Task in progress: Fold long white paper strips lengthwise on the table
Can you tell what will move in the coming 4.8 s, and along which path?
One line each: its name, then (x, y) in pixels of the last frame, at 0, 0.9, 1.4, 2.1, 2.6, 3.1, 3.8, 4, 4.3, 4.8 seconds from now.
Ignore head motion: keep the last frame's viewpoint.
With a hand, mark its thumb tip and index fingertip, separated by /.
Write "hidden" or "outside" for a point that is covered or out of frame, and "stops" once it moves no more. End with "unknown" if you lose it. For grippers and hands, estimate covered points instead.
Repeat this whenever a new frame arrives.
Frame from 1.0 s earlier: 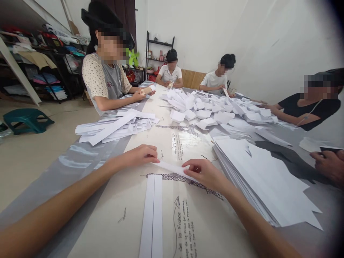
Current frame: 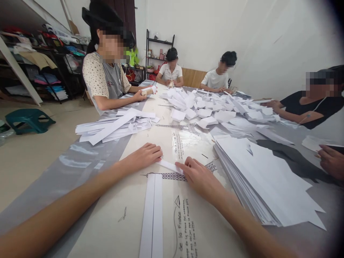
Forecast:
left hand: (162, 158)/(158, 160) (162, 155)/(158, 160) (160, 156)/(158, 160) (164, 166)/(168, 164) (165, 166)/(161, 153) (163, 161)/(162, 151) (156, 152)/(154, 151) (153, 150)/(153, 151) (152, 149)/(153, 150) (152, 147)/(152, 150)
right hand: (191, 171)/(176, 165) (185, 181)/(165, 166) (178, 175)/(165, 169) (172, 187)/(171, 182) (178, 188)/(171, 184) (180, 185)/(170, 182) (176, 179)/(166, 176) stops

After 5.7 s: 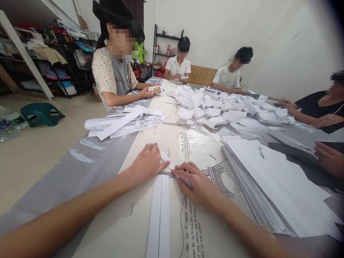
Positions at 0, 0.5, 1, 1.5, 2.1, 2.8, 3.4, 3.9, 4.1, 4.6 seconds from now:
left hand: (171, 161)/(159, 156) (169, 160)/(162, 154) (168, 161)/(160, 149) (168, 160)/(159, 144) (166, 152)/(158, 150) (167, 153)/(164, 155) (172, 162)/(165, 150) (176, 167)/(166, 153) (177, 167)/(165, 153) (173, 159)/(163, 151)
right hand: (182, 179)/(171, 174) (182, 179)/(171, 173) (181, 179)/(173, 178) (181, 179)/(173, 178) (180, 178)/(174, 179) (183, 175)/(181, 173) (185, 176)/(181, 174) (184, 176)/(180, 172) (185, 176)/(178, 172) (187, 179)/(172, 164)

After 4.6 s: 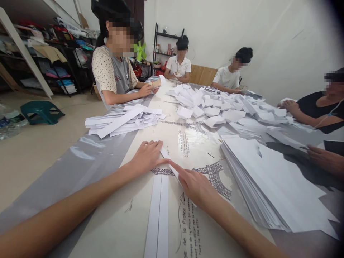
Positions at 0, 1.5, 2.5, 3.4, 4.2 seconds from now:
left hand: (172, 157)/(162, 150) (158, 141)/(163, 143) (156, 141)/(161, 142) stops

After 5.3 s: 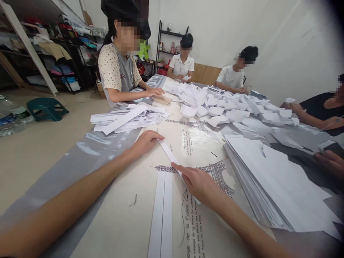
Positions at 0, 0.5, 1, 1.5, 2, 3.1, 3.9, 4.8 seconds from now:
white paper strip: (176, 163) (178, 166) (176, 161) (174, 155) (173, 155) (175, 155) stops
left hand: (156, 138)/(165, 140) (177, 160)/(167, 148) (182, 168)/(174, 155) (181, 166)/(174, 146) (182, 166)/(179, 154) (189, 182)/(178, 155) (189, 186)/(179, 161) (188, 185)/(180, 154)
right hand: (189, 175)/(174, 165) (187, 172)/(180, 167) (186, 171)/(181, 167) (185, 171)/(180, 164) (185, 171)/(179, 164) (193, 183)/(185, 167) (196, 183)/(183, 168) (188, 172)/(179, 170)

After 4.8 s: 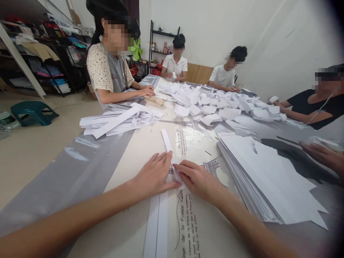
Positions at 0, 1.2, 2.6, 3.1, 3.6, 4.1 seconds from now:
white paper strip: (171, 155) (171, 154) (172, 151) (174, 153) (174, 159) (174, 163)
left hand: (183, 186)/(174, 155) (182, 185)/(172, 155) (170, 174)/(176, 158) (169, 168)/(174, 157) (167, 163)/(173, 161) (167, 163)/(172, 162)
right hand: (182, 173)/(173, 172) (179, 173)/(175, 177) (183, 165)/(183, 168) (186, 165)/(186, 172) (188, 165)/(183, 162) (184, 168)/(181, 165)

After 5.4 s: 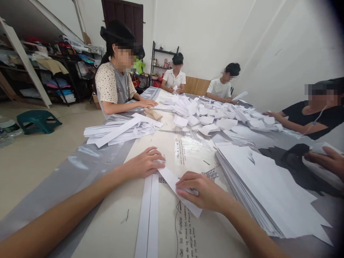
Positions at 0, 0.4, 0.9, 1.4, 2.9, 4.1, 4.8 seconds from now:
white paper strip: (172, 181) (172, 182) (172, 187) (168, 191) (165, 189) (163, 178) (163, 177)
folded white paper strip: (149, 211) (149, 211) (146, 214) (152, 197) (150, 189) (148, 178) (148, 178)
left hand: (159, 167)/(165, 170) (151, 155)/(158, 154) (167, 176)/(169, 165) (155, 156)/(151, 155) (164, 165)/(163, 160) (160, 162)/(160, 151) (161, 163)/(160, 151)
right hand: (180, 191)/(177, 195) (178, 189)/(170, 189) (176, 187)/(166, 178) (171, 193)/(163, 180) (168, 191)/(161, 177) (162, 219)/(157, 214) (163, 212)/(159, 217)

